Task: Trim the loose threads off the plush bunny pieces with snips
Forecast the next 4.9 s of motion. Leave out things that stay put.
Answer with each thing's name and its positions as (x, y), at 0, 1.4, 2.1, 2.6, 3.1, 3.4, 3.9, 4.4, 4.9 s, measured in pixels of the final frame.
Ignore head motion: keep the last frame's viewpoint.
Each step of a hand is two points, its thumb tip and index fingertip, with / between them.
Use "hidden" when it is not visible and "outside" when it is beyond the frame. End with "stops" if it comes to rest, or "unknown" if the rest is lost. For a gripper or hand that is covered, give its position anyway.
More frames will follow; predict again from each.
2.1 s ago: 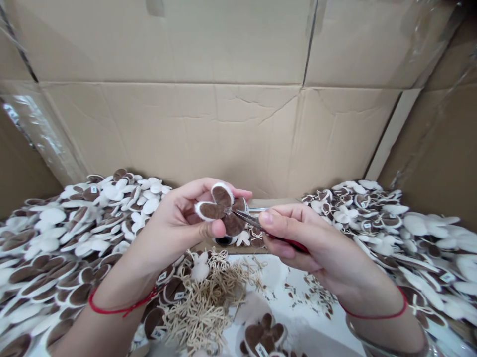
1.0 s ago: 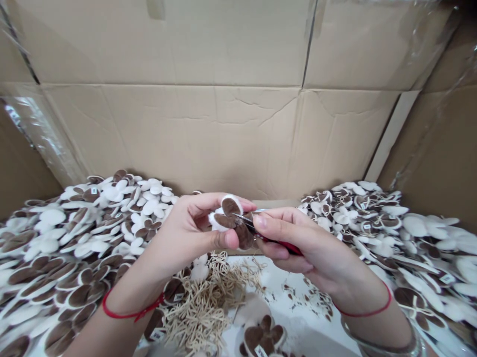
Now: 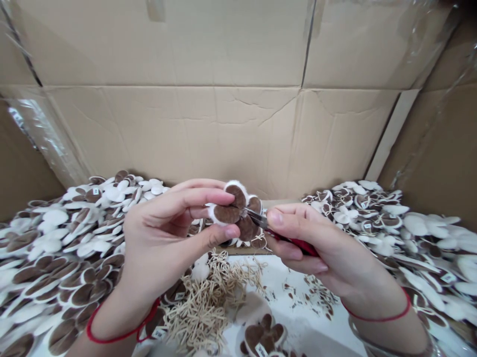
red-handled thread snips: (276, 231) (267, 237) (266, 238) (266, 240) (265, 238) (266, 238) (256, 228) (255, 229) (258, 238)
brown and white plush piece: (238, 211) (237, 223) (237, 223) (237, 221) (235, 219) (235, 218) (234, 209) stops
left hand: (238, 226)/(240, 204) (247, 241)/(241, 215) (249, 239)/(242, 213) (251, 239)/(243, 213) (249, 238)/(241, 215) (242, 237)/(240, 213) (256, 229)/(263, 195) (246, 213)/(266, 195) (233, 220)/(245, 251)
right hand: (261, 211)/(292, 244) (252, 219)/(255, 243) (248, 218)/(259, 243) (248, 218)/(270, 243) (247, 218)/(271, 247) (247, 214)/(277, 246) (246, 213)/(267, 242) (244, 214)/(248, 244) (249, 215)/(250, 257)

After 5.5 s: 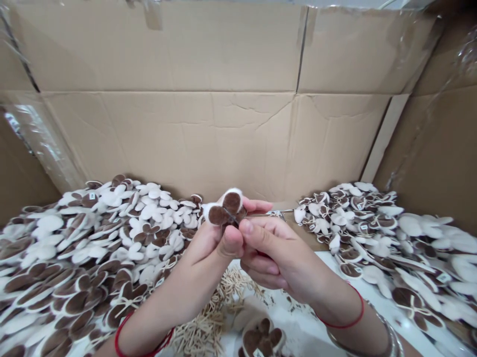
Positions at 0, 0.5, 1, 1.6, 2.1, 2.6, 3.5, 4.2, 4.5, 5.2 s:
red-handled thread snips: (240, 229) (224, 217) (232, 224) (271, 214) (275, 205) (282, 199) (279, 208) (269, 241) stops
brown and white plush piece: (226, 210) (222, 212) (223, 212) (235, 215) (239, 211) (245, 201) (248, 221) (237, 222) stops
left hand: (237, 224)/(261, 208) (239, 210)/(257, 210) (218, 200)/(256, 209) (229, 198)/(262, 212) (241, 210)/(246, 224) (243, 204)/(253, 206) (255, 233)/(250, 218) (245, 227)/(240, 233) stops
right hand: (237, 219)/(251, 258) (229, 217)/(234, 256) (233, 221)/(239, 258) (239, 221)/(254, 234) (244, 215)/(252, 224) (251, 200)/(261, 201) (251, 223)/(257, 234) (254, 218)/(277, 261) (249, 222)/(271, 259) (249, 223)/(272, 258)

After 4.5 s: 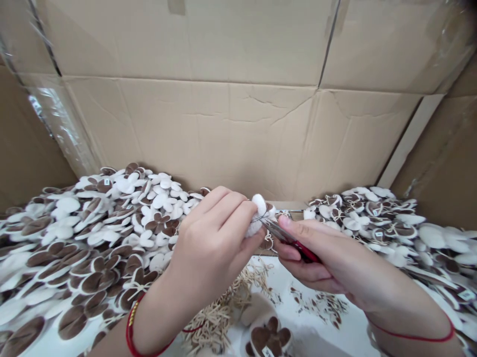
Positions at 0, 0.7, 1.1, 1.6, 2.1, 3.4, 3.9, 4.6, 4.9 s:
red-handled thread snips: (289, 238) (291, 239) (301, 229) (310, 207) (322, 199) (320, 196) (342, 203) (318, 218) (305, 239)
brown and white plush piece: (256, 215) (259, 216) (268, 223) (264, 224) (270, 216) (275, 213) (265, 206) (274, 203) (269, 213)
left hand: (261, 220)/(256, 226) (262, 221)/(257, 224) (269, 229)/(265, 235) (269, 227)/(262, 233) (270, 227)/(269, 217) (275, 222)/(271, 207) (264, 211)/(261, 205) (257, 197)/(257, 183) (263, 210)/(273, 203)
right hand: (271, 217)/(294, 258) (270, 218)/(294, 257) (280, 212)/(308, 259) (266, 227)/(273, 220) (284, 199)/(291, 220) (288, 202)/(295, 222) (294, 248)/(310, 239) (285, 208)/(284, 216) (283, 217)/(273, 224)

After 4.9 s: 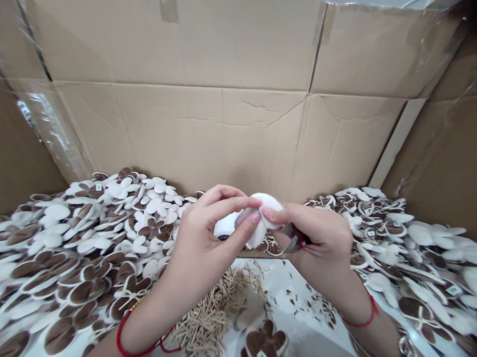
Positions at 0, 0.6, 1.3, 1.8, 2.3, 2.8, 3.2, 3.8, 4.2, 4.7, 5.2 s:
red-handled thread snips: (296, 241) (297, 215) (303, 203) (296, 212) (294, 207) (275, 232) (277, 244) (302, 209) (319, 185) (283, 199) (290, 198)
brown and white plush piece: (260, 217) (253, 232) (267, 220) (265, 229) (272, 204) (266, 250) (267, 338) stops
brown and white plush piece: hidden hidden hidden hidden hidden hidden hidden hidden (305, 201) (262, 208) (256, 198)
beige string bow: hidden hidden hidden hidden hidden hidden hidden hidden hidden (261, 201) (256, 191)
left hand: (255, 214)/(265, 207) (249, 204)/(246, 216) (250, 211)/(254, 219) (256, 218)/(259, 224) (247, 225)/(259, 244) (237, 202)/(235, 216) (248, 210)/(241, 231) outside/(277, 309) (272, 250)/(275, 229) (261, 221)/(261, 201) (254, 212)/(248, 168)
right hand: (275, 220)/(265, 227) (257, 228)/(268, 234) (269, 211)/(279, 227) (264, 226)/(280, 237) (273, 203)/(283, 219) (260, 241)/(274, 258) (264, 261)/(278, 261) (347, 211)/(348, 209) (301, 193)/(302, 194) (262, 203)/(259, 204) (265, 199)/(264, 210)

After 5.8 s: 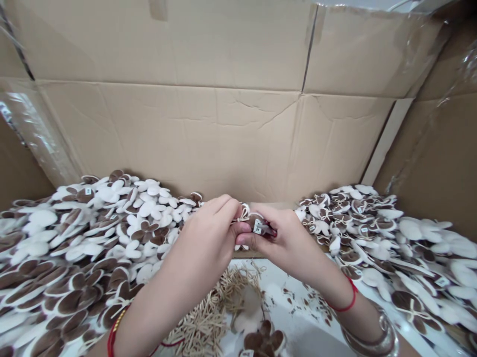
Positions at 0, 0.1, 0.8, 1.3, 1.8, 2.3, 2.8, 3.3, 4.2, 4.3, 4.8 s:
red-handled thread snips: (266, 229) (260, 231) (284, 210) (280, 215) (307, 204) (296, 199) (288, 202) (286, 221) (271, 244) (270, 242) (266, 243)
brown and white plush piece: (251, 222) (248, 225) (268, 240) (268, 246) (314, 236) (262, 202) (255, 204) (258, 223) (243, 228) stops
beige string bow: (243, 213) (243, 217) (257, 223) (254, 229) (211, 203) hidden hidden hidden hidden hidden hidden
left hand: (233, 220)/(238, 233) (230, 226)/(236, 238) (260, 221)/(265, 244) (250, 225)/(243, 255) (218, 207)/(196, 235) (231, 227)/(238, 232) (244, 208)/(242, 192) (260, 231)/(251, 227) (245, 230)/(228, 248) (242, 230)/(227, 247) (238, 230)/(227, 249)
right hand: (234, 239)/(249, 238) (236, 239)/(255, 241) (266, 225)/(295, 256) (273, 227)/(300, 265) (299, 211)/(322, 255) (260, 211)/(280, 224) (254, 209)/(270, 223) (287, 193)/(294, 257) (257, 223)/(287, 266) (257, 223)/(286, 266) (251, 225)/(279, 264)

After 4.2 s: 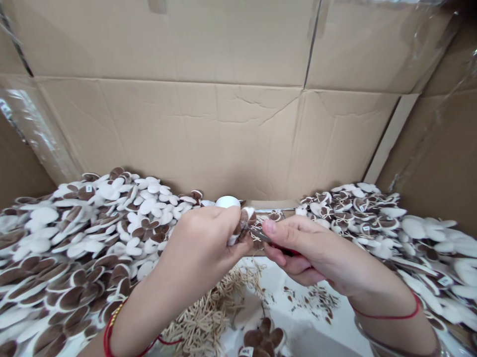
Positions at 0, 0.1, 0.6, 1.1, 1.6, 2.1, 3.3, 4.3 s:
left hand: (245, 228)/(228, 246) (242, 228)/(226, 245) (238, 228)/(227, 247) (247, 232)/(233, 250) (249, 234)/(237, 252) (243, 232)/(232, 247) stops
right hand: (257, 221)/(288, 265) (257, 220)/(287, 265) (251, 223)/(279, 262) (252, 221)/(277, 264) (250, 223)/(277, 262) (244, 231)/(281, 257) (257, 220)/(292, 269) (251, 237)/(289, 269)

